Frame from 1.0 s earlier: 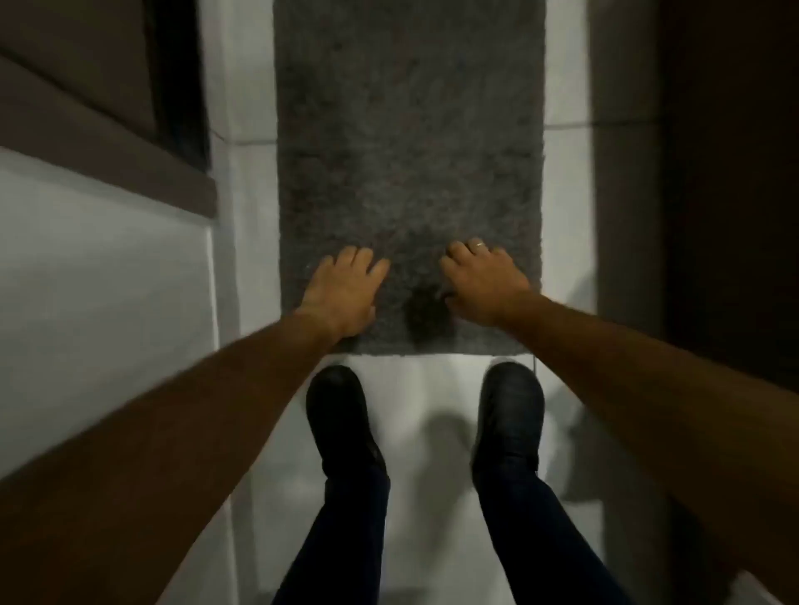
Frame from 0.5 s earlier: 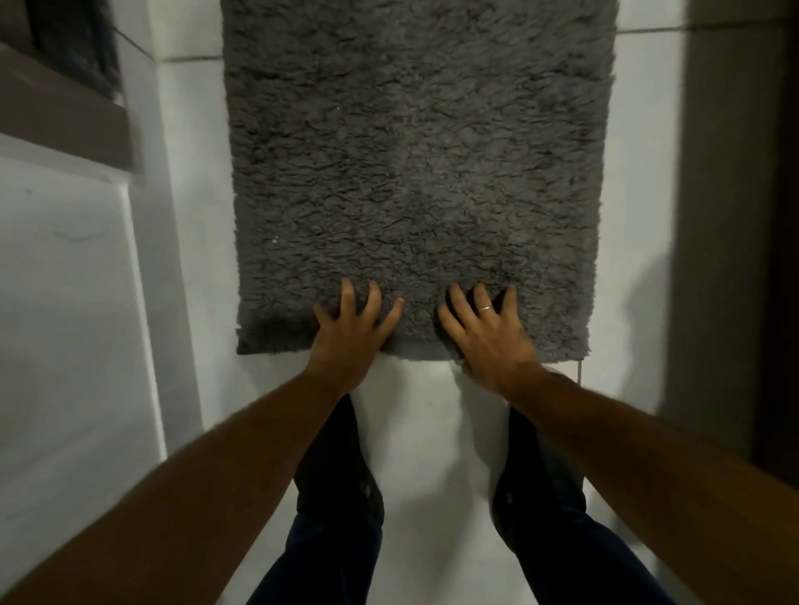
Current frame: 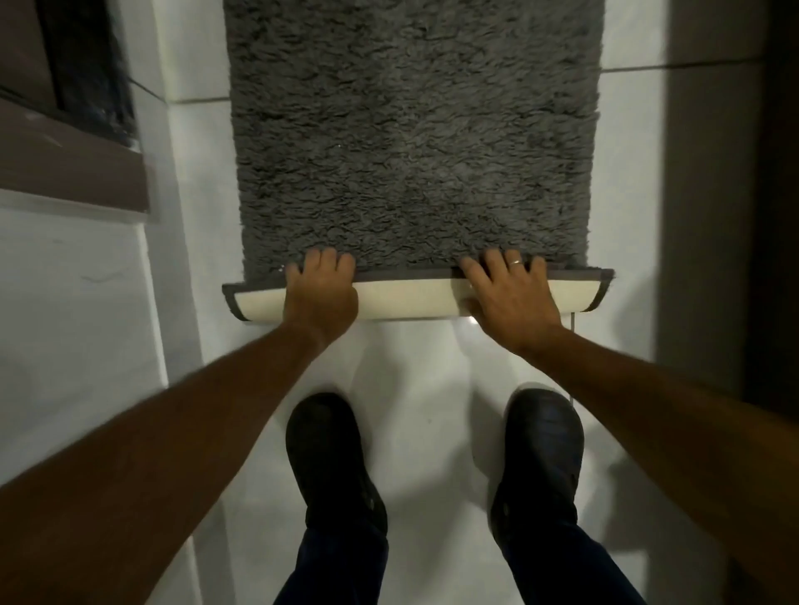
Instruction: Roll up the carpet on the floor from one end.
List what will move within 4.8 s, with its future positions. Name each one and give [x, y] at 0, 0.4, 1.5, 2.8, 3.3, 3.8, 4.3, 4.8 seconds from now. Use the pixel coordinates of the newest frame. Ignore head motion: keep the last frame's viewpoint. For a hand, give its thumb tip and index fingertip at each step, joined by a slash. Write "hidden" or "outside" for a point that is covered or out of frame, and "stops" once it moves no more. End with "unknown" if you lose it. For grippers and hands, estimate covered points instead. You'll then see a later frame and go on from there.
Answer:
gray shaggy carpet with cream backing: [415, 162] [414, 166] [416, 156] [413, 140] [414, 137] [414, 196] [414, 186] [417, 158]
left hand: [335, 289]/[337, 277] [345, 322]/[349, 272] [343, 296]/[350, 252] [349, 285]/[341, 251] [354, 309]/[338, 221] [340, 313]/[343, 257] [364, 313]/[332, 235] [351, 234]/[316, 170]
right hand: [475, 308]/[474, 266] [465, 321]/[479, 269] [520, 304]/[517, 253] [515, 281]/[511, 233] [479, 283]/[497, 200] [499, 316]/[488, 258] [463, 296]/[502, 187] [488, 233]/[503, 134]

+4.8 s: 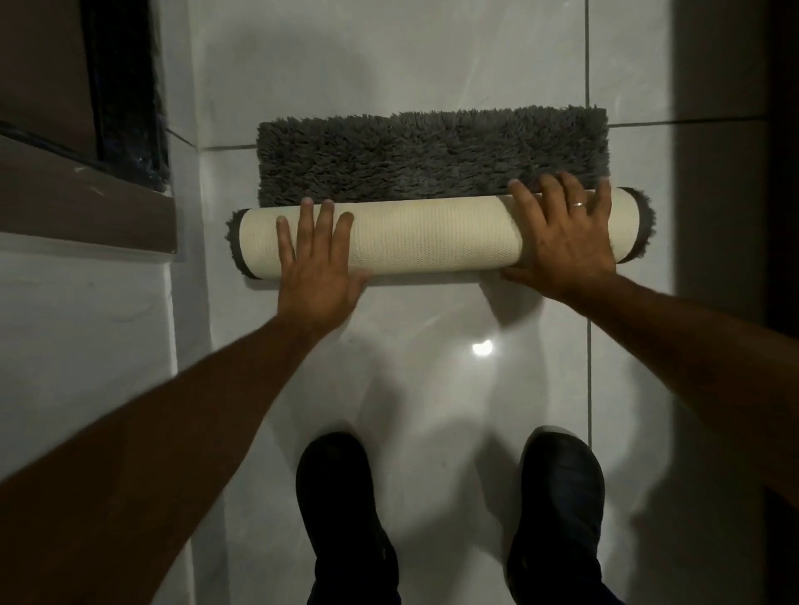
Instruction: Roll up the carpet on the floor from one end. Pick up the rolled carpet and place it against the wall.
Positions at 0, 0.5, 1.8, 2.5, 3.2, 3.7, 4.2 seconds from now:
gray shaggy carpet with cream backing: [437, 206] [439, 270] [446, 279] outside hidden hidden hidden
left hand: [372, 277]/[340, 216] [351, 315]/[355, 258] [362, 322]/[361, 255] unknown
right hand: [506, 278]/[521, 186] [517, 318]/[502, 248] [392, 298]/[413, 244] unknown

